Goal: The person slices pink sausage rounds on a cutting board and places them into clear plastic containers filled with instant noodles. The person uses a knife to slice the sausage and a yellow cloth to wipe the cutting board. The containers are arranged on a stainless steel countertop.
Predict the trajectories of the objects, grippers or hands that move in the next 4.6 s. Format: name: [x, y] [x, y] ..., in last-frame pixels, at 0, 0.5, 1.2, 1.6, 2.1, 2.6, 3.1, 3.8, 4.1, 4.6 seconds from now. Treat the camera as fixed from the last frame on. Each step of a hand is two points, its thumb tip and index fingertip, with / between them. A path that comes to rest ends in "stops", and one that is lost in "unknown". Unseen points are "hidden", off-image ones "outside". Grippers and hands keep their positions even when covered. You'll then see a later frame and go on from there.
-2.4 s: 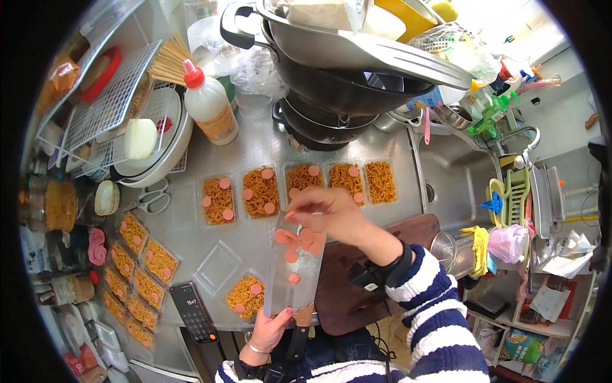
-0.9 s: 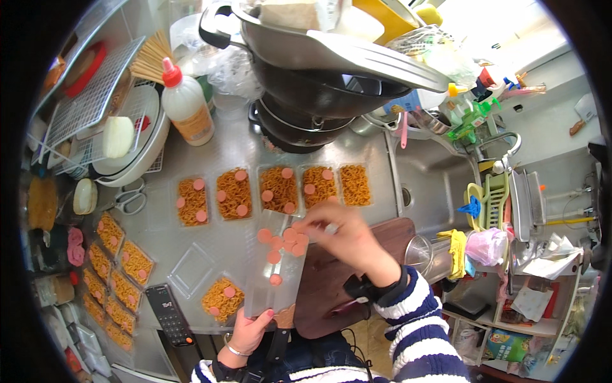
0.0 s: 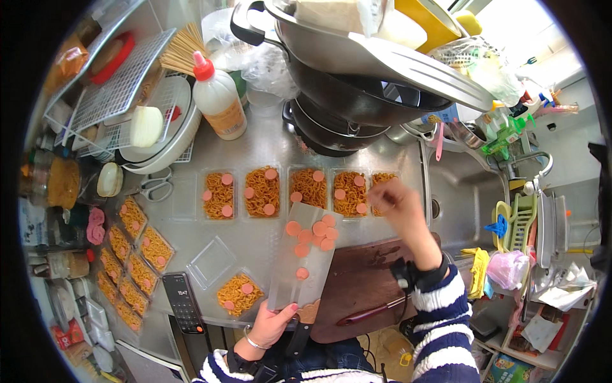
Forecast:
steel cleaver with black handle: [302, 270] [286, 279] [293, 276] [293, 276] [292, 286] [294, 274] [291, 276] [232, 319] [220, 332] [203, 351]
pink sausage slice: [374, 197] [395, 182] stops
pink sausage slice: [305, 236] [302, 246] [396, 206] stops
pink sausage slice: [293, 228] [284, 232] [275, 231] [285, 232] [289, 241] [387, 196] [378, 196] stops
bunch of pink sausage slices: [316, 238] [285, 256] [305, 245] [304, 247] [294, 268] [307, 245] [303, 245] [229, 292] [207, 318] [173, 369]
left hand: [293, 307]/[294, 294] [285, 309]/[288, 299] [284, 309]/[284, 295] [289, 311]/[290, 300] [293, 316]/[297, 308] [289, 310]/[292, 299] [283, 311]/[283, 299] [255, 321]/[254, 295] [248, 331]/[249, 314] [257, 337]/[257, 321]
right hand: [370, 198]/[371, 195] [309, 251]/[305, 240] [395, 205]/[396, 202] [397, 204]/[400, 198] [293, 250]/[295, 241] [389, 196]/[389, 191] [380, 192]/[382, 185] [290, 273]/[288, 245] [245, 293]/[245, 263] [239, 297]/[227, 276]

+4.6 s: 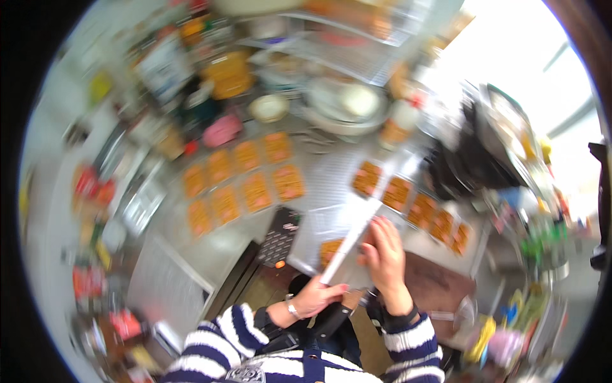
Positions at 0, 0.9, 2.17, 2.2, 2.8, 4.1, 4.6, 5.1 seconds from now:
steel cleaver with black handle: [352, 257] [170, 304] [156, 306] [161, 305] [151, 306] stops
bunch of pink sausage slices: [267, 267] [158, 291] [142, 287] [144, 289] [143, 290] [143, 290] [143, 290] hidden
yellow cloth: [481, 340] [481, 340] [483, 323] [483, 323] [496, 339] [197, 332] [154, 308] [151, 293]
left hand: [345, 287]/[349, 275] [174, 314]/[177, 306] [156, 297]/[156, 289] [163, 297]/[163, 288] [282, 319]/[288, 309] [211, 319]/[214, 310] [161, 295]/[159, 287] [152, 299]/[142, 285]
right hand: [364, 245]/[373, 223] [366, 285]/[374, 262] [479, 332]/[483, 329] [479, 331]/[483, 329] [506, 349]/[509, 347] [225, 348]/[223, 342] [178, 317]/[166, 313] [181, 112]/[192, 90]

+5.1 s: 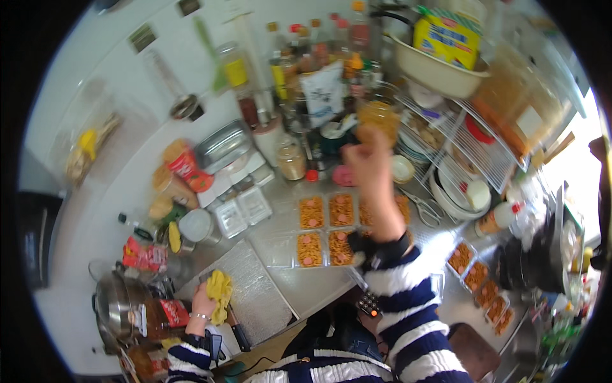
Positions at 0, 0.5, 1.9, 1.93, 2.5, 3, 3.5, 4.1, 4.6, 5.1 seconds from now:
yellow cloth: [219, 293] [216, 295] [207, 304] stops
clear jar of yellow strips: [379, 117] [383, 122] [218, 272] stops
clear jar of dark flakes: hidden hidden [369, 148] [370, 148] [371, 142] [316, 300] [294, 373] outside [337, 379] [320, 375]
clear jar lid with red label: hidden hidden [370, 131] [372, 131] [374, 124] [337, 305] outside outside [469, 346] [475, 348]
white plastic spoon: hidden hidden hidden hidden hidden hidden hidden hidden [362, 377] [343, 372]
left hand: [215, 297]/[209, 280] [230, 296]/[230, 290] [277, 315]/[277, 314] [277, 311]/[278, 313] [277, 298]/[290, 310] [262, 316]/[278, 294] [282, 381]/[323, 360] outside/[368, 372] [350, 359]/[371, 361] [330, 362]/[355, 356]
right hand: [345, 153]/[359, 136] [386, 123]/[389, 111] [357, 131]/[373, 125] [359, 134]/[377, 125] [362, 136]/[378, 110] [337, 329]/[336, 271] outside/[316, 360] outside [459, 356]/[477, 330] [432, 313]/[434, 311]

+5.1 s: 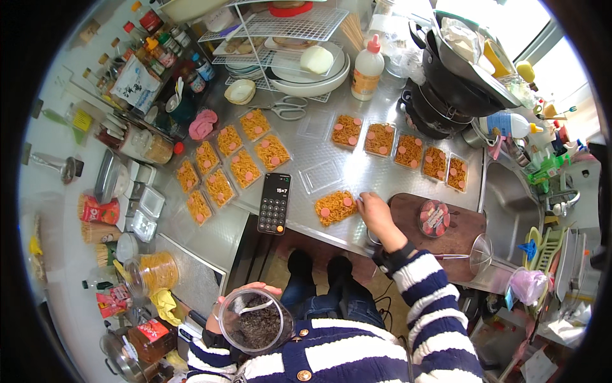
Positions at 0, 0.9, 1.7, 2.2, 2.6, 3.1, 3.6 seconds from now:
clear jar of dark flakes: [253, 320] [228, 286] [245, 261] [251, 246] [249, 233] [235, 210] [226, 225]
white plastic spoon: [255, 307] [223, 269] [219, 238] [241, 231] [245, 201] [255, 151] [273, 116]
left hand: [226, 300]/[265, 285] [183, 267]/[246, 251] [187, 265]/[224, 228] [198, 251]/[231, 220] [196, 245]/[227, 216] [194, 226]/[219, 205] [181, 230]/[215, 209]
right hand: [357, 202]/[360, 199] [251, 280]/[237, 261] [244, 253]/[233, 239] [255, 226]/[251, 224] [270, 193]/[264, 192] [284, 134]/[280, 140] [284, 117]/[283, 116]

